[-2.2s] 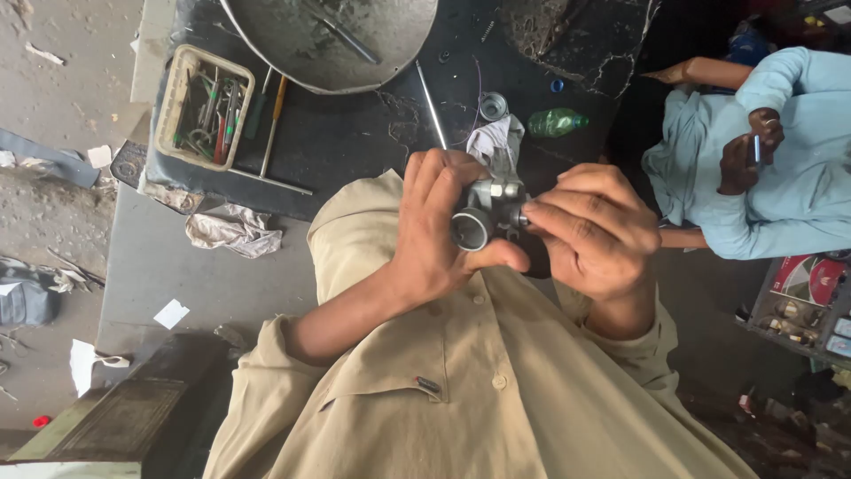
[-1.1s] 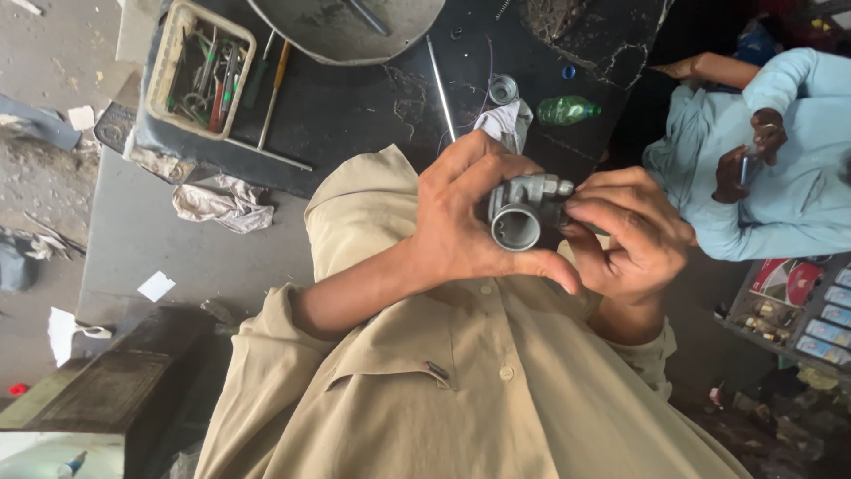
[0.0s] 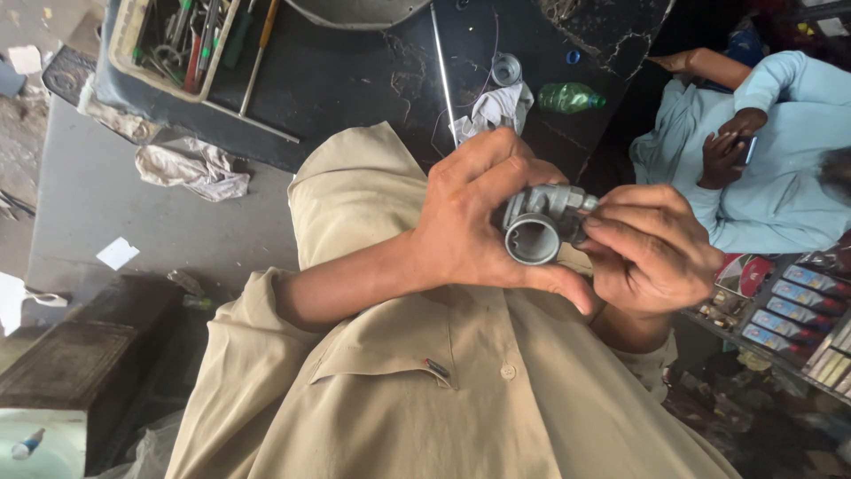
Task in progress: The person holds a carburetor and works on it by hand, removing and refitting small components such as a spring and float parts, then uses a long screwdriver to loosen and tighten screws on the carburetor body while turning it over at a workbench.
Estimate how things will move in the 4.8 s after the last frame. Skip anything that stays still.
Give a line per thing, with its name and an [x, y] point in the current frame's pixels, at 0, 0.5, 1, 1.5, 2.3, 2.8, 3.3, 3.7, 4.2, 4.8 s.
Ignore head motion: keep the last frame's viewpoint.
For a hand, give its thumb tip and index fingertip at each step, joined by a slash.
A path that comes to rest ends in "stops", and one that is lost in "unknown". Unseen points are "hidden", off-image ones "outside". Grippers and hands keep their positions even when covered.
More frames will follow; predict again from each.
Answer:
grey metal carburetor body: [544, 225] [536, 221] [534, 222] [535, 230] [537, 230] [534, 223] [556, 223] [561, 225] [501, 194] [510, 204]
cylindrical throttle slide with needle: hidden hidden hidden hidden hidden [618, 269] [665, 281] [663, 292] [635, 313] [600, 339]
left hand: [582, 307]/[549, 178] [580, 315]/[543, 174] [581, 317]/[534, 172] [580, 325]/[535, 180] [581, 325]/[536, 177] [582, 314]/[531, 170] [609, 305]/[562, 157] [611, 310]/[561, 168] [467, 229]/[540, 181] [469, 200]/[539, 202]
right hand: [580, 219]/[596, 214] [568, 231]/[601, 214] [580, 257]/[600, 233] [577, 288]/[601, 252] [569, 274]/[602, 234] [628, 272]/[637, 240] [654, 310]/[681, 259] [657, 350]/[678, 272] [619, 320]/[651, 290] [568, 359]/[608, 310]

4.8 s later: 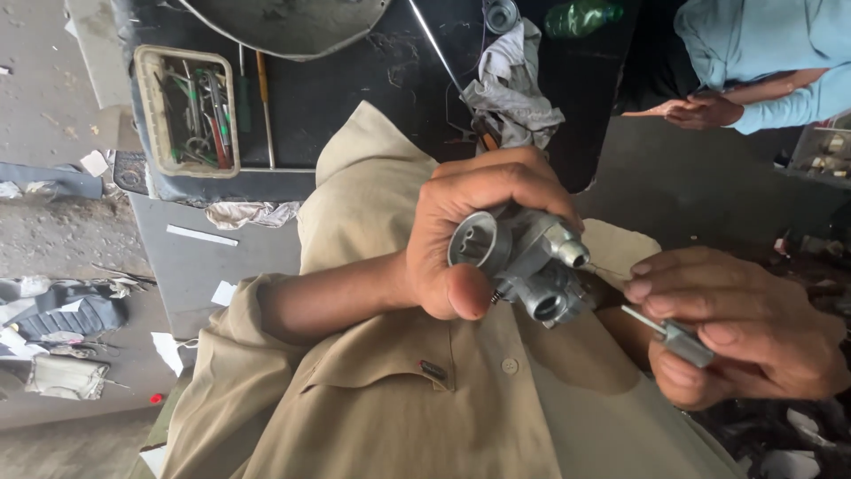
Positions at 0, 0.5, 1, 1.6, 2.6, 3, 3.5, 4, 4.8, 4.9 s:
grey metal carburetor body: [521, 259] [521, 263] [516, 268] [531, 277] [550, 266] [551, 268] [548, 269] [550, 267] [531, 244] [534, 244]
cylindrical throttle slide with needle: [686, 345] [590, 357] [566, 337] [597, 298] hidden hidden hidden hidden [562, 288] [565, 286]
left hand: [458, 307]/[564, 221] [464, 326]/[555, 223] [463, 353]/[556, 227] [579, 401]/[549, 220] [628, 358]/[549, 213] [624, 363]/[551, 211] [628, 361]/[552, 218] [627, 360]/[554, 215] [500, 262]/[554, 207] [500, 251]/[559, 207]
right hand: [653, 363]/[687, 320] [566, 373]/[620, 348] [548, 359]/[591, 334] [580, 309]/[610, 274] [583, 289]/[609, 243] [603, 295]/[615, 256] [606, 291]/[611, 263] [616, 305]/[615, 261] [535, 310]/[582, 269] [538, 303]/[585, 265]

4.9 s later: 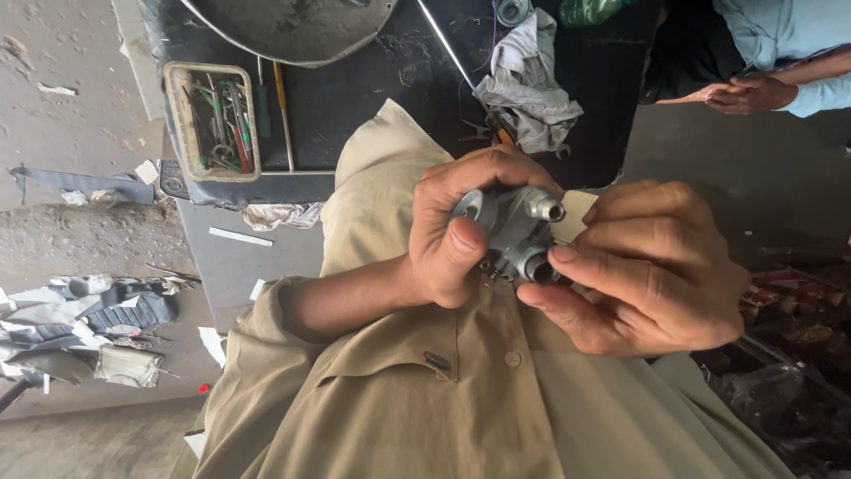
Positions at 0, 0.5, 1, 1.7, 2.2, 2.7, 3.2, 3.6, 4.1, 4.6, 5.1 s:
grey metal carburetor body: [509, 232] [514, 215] [512, 218] [508, 246] [507, 244] [509, 246] [506, 240] [504, 231] [510, 233] [503, 216] [500, 208]
cylindrical throttle slide with needle: [544, 273] [563, 233] [560, 236] [558, 279] [566, 278] [558, 277] [551, 265] [548, 254] [553, 250] [545, 233] [587, 243]
left hand: [462, 239]/[544, 193] [503, 197]/[524, 177] [500, 198]/[523, 178] [505, 298]/[517, 197] [502, 297]/[516, 193] [499, 290]/[521, 192] [509, 279]/[518, 187] [518, 267]/[512, 183] [537, 268]/[518, 184] [528, 247]/[509, 170] [511, 233]/[507, 173]
right hand: [520, 291]/[563, 250] [568, 227]/[580, 214] [539, 247]/[560, 206] [544, 296]/[567, 266] [564, 308]/[591, 264] [542, 298]/[569, 262] [535, 282]/[563, 254] [535, 263]/[557, 236] [545, 253]/[565, 234] [533, 235]/[558, 210] [590, 248]/[612, 230]

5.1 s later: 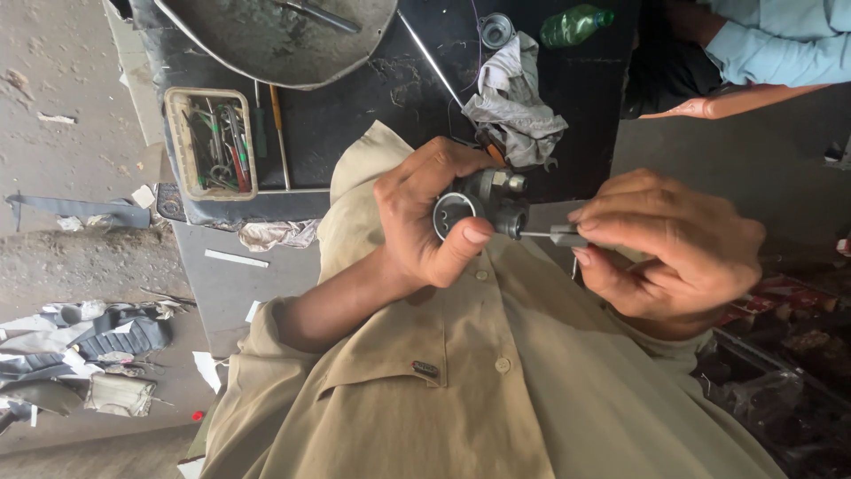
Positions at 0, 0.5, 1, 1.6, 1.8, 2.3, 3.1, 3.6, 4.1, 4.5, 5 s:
grey metal carburetor body: [481, 205] [483, 207] [481, 204] [484, 203] [485, 204] [487, 204] [481, 200] [487, 195] [464, 184] [455, 184] [462, 187]
cylindrical throttle slide with needle: [568, 236] [531, 229] [528, 227] [526, 224] [528, 225] [526, 225] [524, 222] [518, 209] hidden hidden hidden
left hand: [491, 228]/[488, 171] [487, 220]/[493, 173] [483, 215]/[491, 166] [490, 209]/[495, 165] [494, 215]/[497, 167] [498, 216]/[497, 172] [493, 217]/[485, 169] [459, 173]/[491, 156] [397, 133]/[490, 151] [386, 138]/[472, 149] [390, 161]/[480, 152]
right hand: [571, 240]/[591, 221] [541, 241]/[547, 234] [528, 227]/[536, 212] [525, 228]/[534, 212] [534, 230]/[542, 218] [523, 233]/[528, 220] [520, 226]/[531, 202] [508, 230]/[529, 188] [477, 287]/[499, 174] [463, 275]/[475, 176] [466, 252]/[492, 197]

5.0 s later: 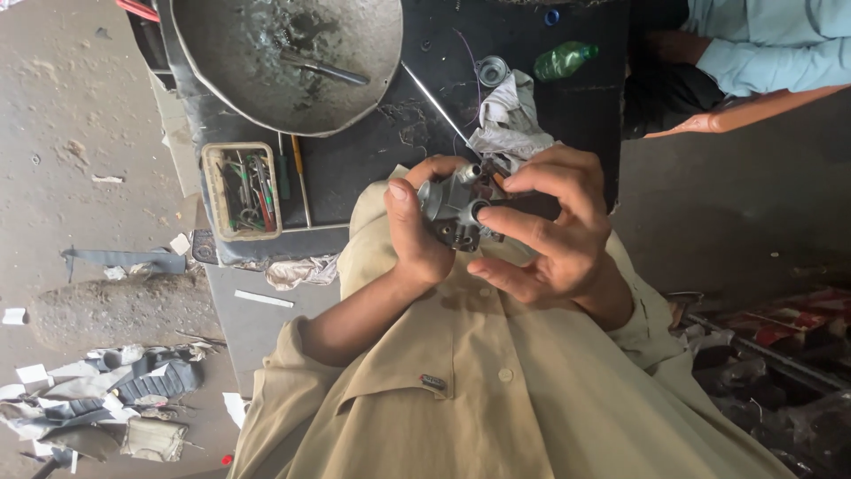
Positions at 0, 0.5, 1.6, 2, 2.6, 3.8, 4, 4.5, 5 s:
grey metal carburetor body: [459, 208] [460, 212] [399, 194] [439, 157] [443, 119] [475, 129] [476, 133] [480, 137] [453, 132]
small coil spring: hidden hidden hidden outside outside [527, 94] [523, 106] [518, 119] [486, 110]
left hand: [393, 188]/[474, 176] [399, 181]/[475, 179] [404, 194]/[405, 168] [445, 160]/[442, 131] [450, 108]/[438, 109] [528, 147]/[493, 100] [529, 151]/[491, 104] [530, 156]/[498, 107] [502, 147]/[463, 102]
right hand: [466, 265]/[484, 214] [481, 289]/[485, 214] [530, 136]/[556, 81] [503, 124]/[502, 104] outside [528, 125]/[543, 69] [522, 128]/[532, 96] [519, 138]/[524, 117] [530, 21]/[527, 6]

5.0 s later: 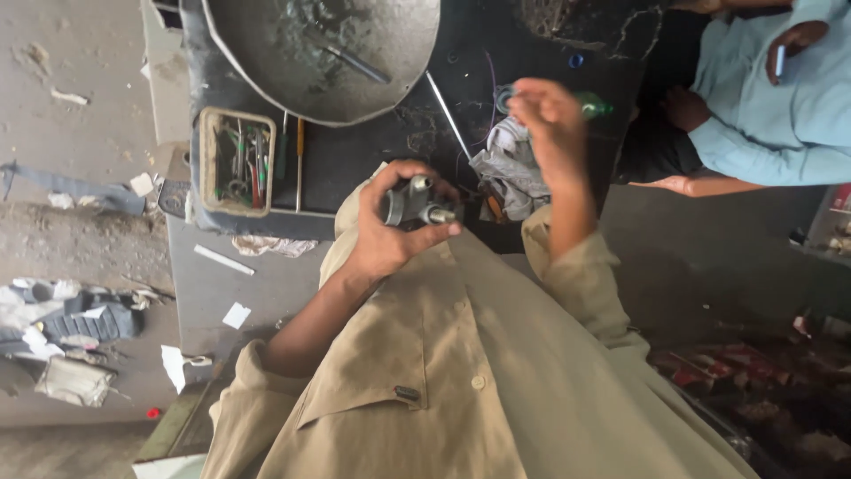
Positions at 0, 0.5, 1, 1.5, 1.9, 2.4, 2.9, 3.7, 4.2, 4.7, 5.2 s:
grey metal carburetor body: [415, 205] [389, 144] [397, 137] [445, 208] [464, 241] [472, 246] [479, 251] [481, 249] stops
small coil spring: [443, 216] [408, 115] [426, 110] [495, 226] [511, 276] [506, 279] [505, 274] hidden hidden hidden hidden
round carburetor top cap: [452, 59] [455, 57] [519, 96] [557, 223] [541, 280] [527, 275] [518, 267] [507, 264] [506, 262] [510, 261] [510, 269]
left hand: [458, 230]/[431, 179] [432, 169]/[405, 118] [443, 164]/[418, 113] [489, 239]/[469, 183] [505, 268]/[479, 214] [507, 268]/[482, 218] [502, 267]/[485, 219] [493, 262]/[484, 219] stops
right hand: [517, 102]/[518, 85] [446, 65]/[458, 49] [537, 102]/[513, 99] [561, 238]/[557, 203] [530, 280]/[543, 250] [521, 272]/[529, 248] [510, 269]/[520, 243] [500, 265]/[509, 240] [492, 270]/[509, 233] [491, 263]/[514, 237] [491, 273]/[517, 244]

